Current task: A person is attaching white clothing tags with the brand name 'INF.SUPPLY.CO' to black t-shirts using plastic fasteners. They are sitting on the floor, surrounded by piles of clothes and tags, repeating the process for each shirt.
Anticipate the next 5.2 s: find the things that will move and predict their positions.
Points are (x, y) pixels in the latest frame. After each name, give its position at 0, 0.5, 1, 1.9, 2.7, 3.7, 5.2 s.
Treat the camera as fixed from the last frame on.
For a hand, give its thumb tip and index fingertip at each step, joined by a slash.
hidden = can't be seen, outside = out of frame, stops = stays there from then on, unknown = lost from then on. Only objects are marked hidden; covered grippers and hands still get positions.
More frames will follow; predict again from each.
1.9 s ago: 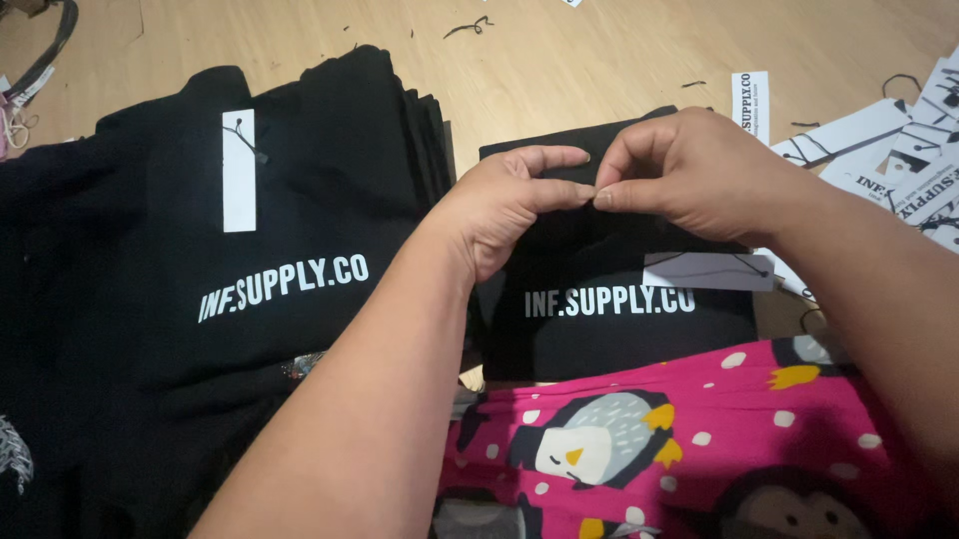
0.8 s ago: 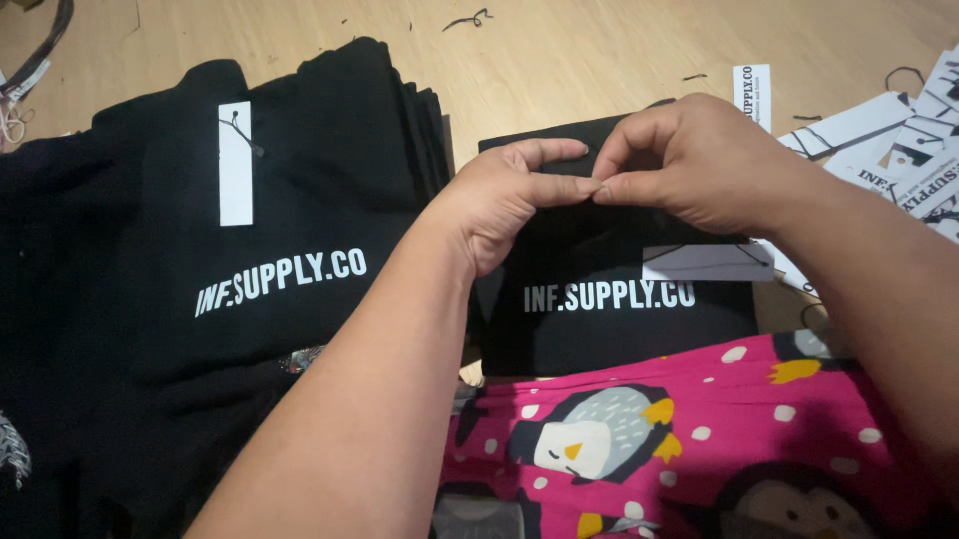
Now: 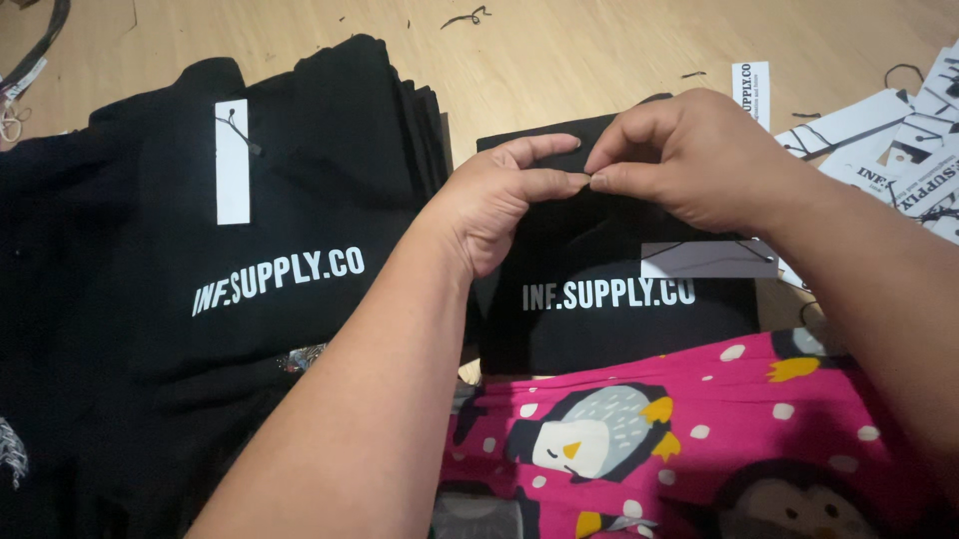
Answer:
left hand: (585, 191)/(584, 144) (592, 180)/(582, 142) (600, 185)/(595, 163) (606, 210)/(608, 172) (593, 171)/(583, 125) (592, 169)/(575, 123) (591, 178)/(585, 154)
right hand: (597, 179)/(592, 177) (600, 178)/(589, 179) (604, 164)/(598, 164) (610, 192)/(606, 189) (598, 173)/(593, 172) (583, 177)/(585, 172) (599, 172)/(594, 166)

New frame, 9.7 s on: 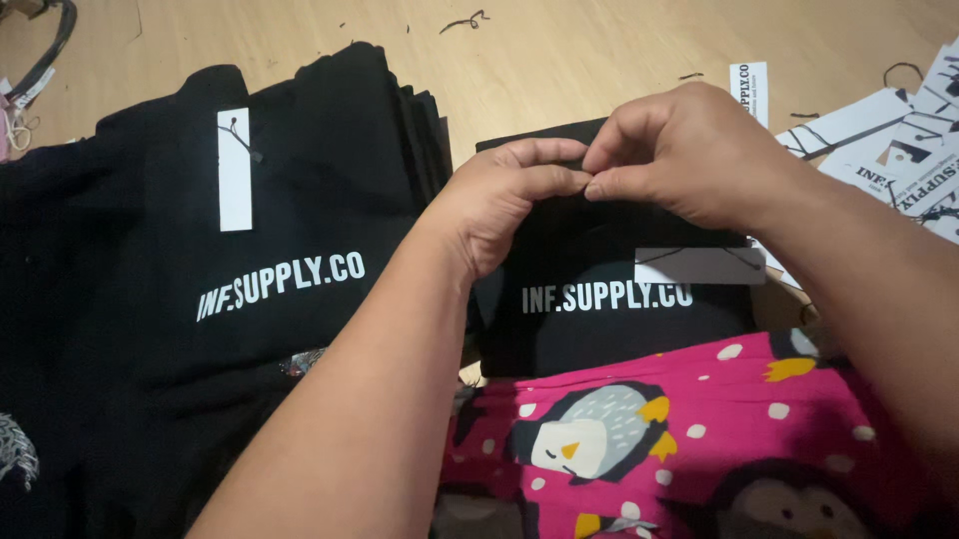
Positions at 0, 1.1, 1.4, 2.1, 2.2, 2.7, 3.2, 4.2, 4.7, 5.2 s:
white clothing tag with black string fastener: (700, 265) (697, 264) (698, 261) (692, 266) (690, 266) (693, 265) (691, 266) (685, 270) stops
left hand: (587, 185)/(589, 155) (581, 179)/(578, 141) (574, 180)/(570, 137) (586, 158)/(586, 165) (577, 162)/(575, 160) (572, 183)/(580, 197) (557, 185)/(575, 182) (573, 194)/(576, 200) stops
right hand: (589, 191)/(589, 175) (583, 176)/(580, 175) (584, 188)/(581, 172) (591, 167)/(591, 168) (594, 162)/(591, 160) (591, 194)/(590, 181) (596, 183)/(588, 187) (588, 184)/(601, 207) (591, 190)/(606, 214) (588, 178)/(613, 203)

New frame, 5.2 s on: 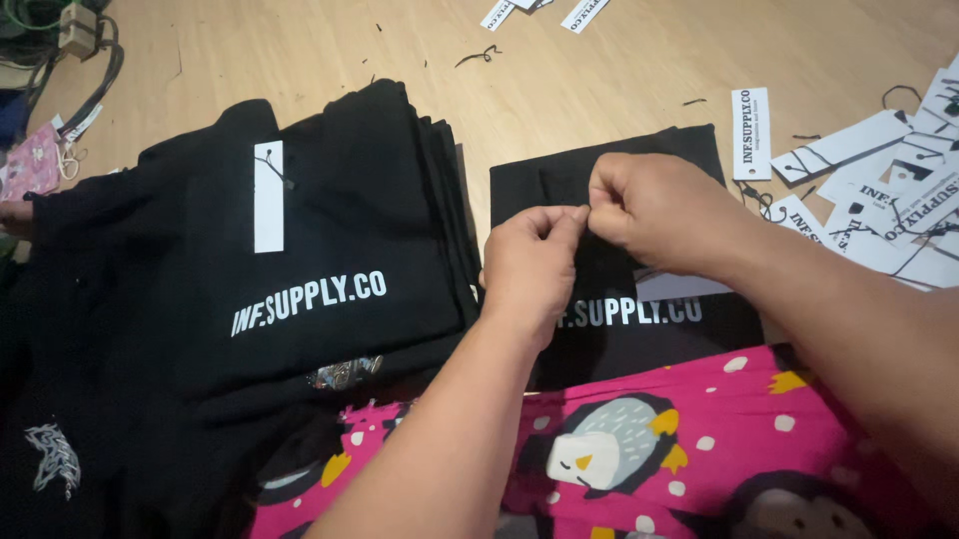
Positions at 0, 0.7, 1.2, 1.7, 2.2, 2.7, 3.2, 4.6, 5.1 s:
white clothing tag with black string fastener: (685, 284) (689, 283) (689, 283) (692, 280) (648, 257) (720, 222) (649, 241) (616, 235) (615, 232)
left hand: (576, 217)/(587, 219) (562, 201)/(553, 222) (570, 209)/(566, 208) (565, 194)/(565, 203) (474, 163)/(484, 174) (516, 172)/(521, 185) (590, 206)/(597, 209) (578, 200)/(561, 162) (578, 187)/(523, 159)
right hand: (593, 198)/(618, 221) (587, 208)/(592, 217) (588, 209)/(600, 217) (598, 201)/(596, 202) (623, 206)/(598, 201) (644, 222)/(634, 207) (624, 208)/(622, 223) (595, 193)/(575, 188) (603, 187)/(590, 192)

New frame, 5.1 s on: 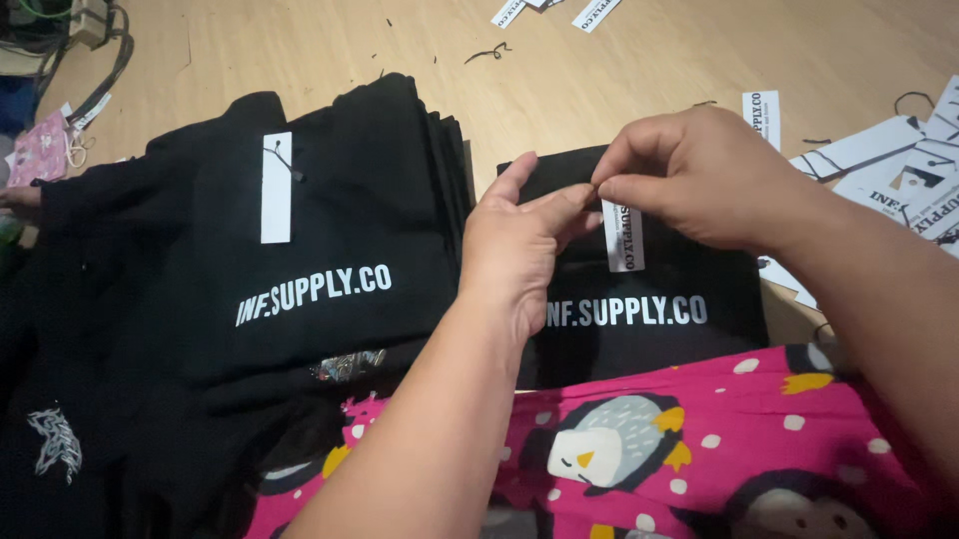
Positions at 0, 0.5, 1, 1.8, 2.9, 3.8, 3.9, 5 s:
left hand: (588, 186)/(532, 158) (610, 175)/(604, 152) (589, 177)/(592, 181) (577, 163)/(588, 170) (585, 174)/(593, 185) (587, 177)/(595, 187) (593, 180)/(598, 188) (591, 181)/(600, 197)
right hand: (612, 187)/(599, 192) (612, 186)/(602, 194) (616, 177)/(600, 166) (611, 187)/(596, 189) (604, 182)/(609, 171) (603, 187)/(605, 177) (602, 191)/(604, 180) (603, 179)/(623, 205)

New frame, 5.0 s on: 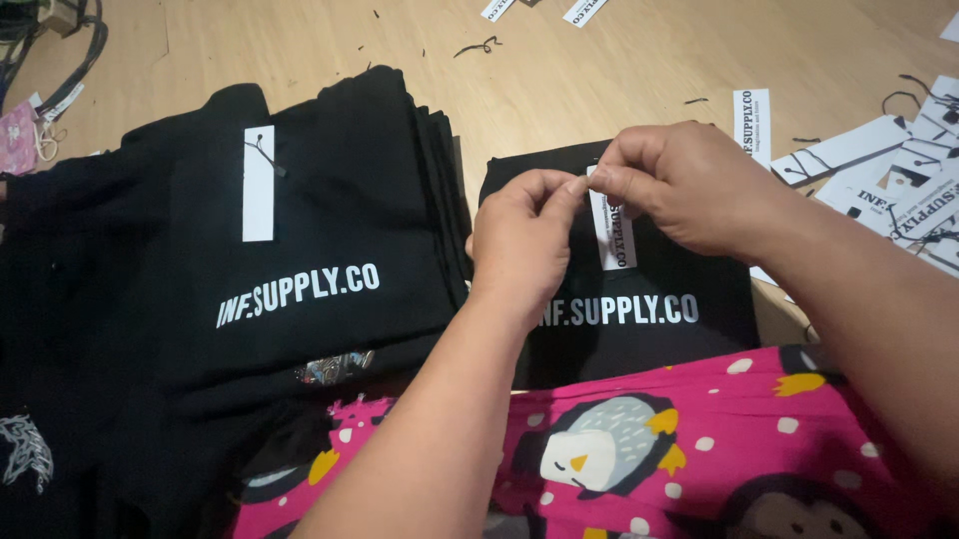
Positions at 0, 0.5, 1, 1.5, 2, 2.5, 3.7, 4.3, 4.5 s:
left hand: (582, 178)/(590, 194) (581, 185)/(587, 197) (585, 188)/(593, 206) (574, 185)/(592, 199) (572, 184)/(587, 202) (574, 177)/(585, 199) (586, 167)/(589, 171) (595, 189)/(597, 196) (609, 202)/(601, 203)
right hand: (594, 176)/(614, 203) (588, 186)/(608, 213) (595, 177)/(600, 192) (592, 172)/(598, 194) (589, 177)/(599, 201) (590, 171)/(593, 190) (591, 158)/(596, 169) (598, 176)/(600, 195) (604, 194)/(603, 208)

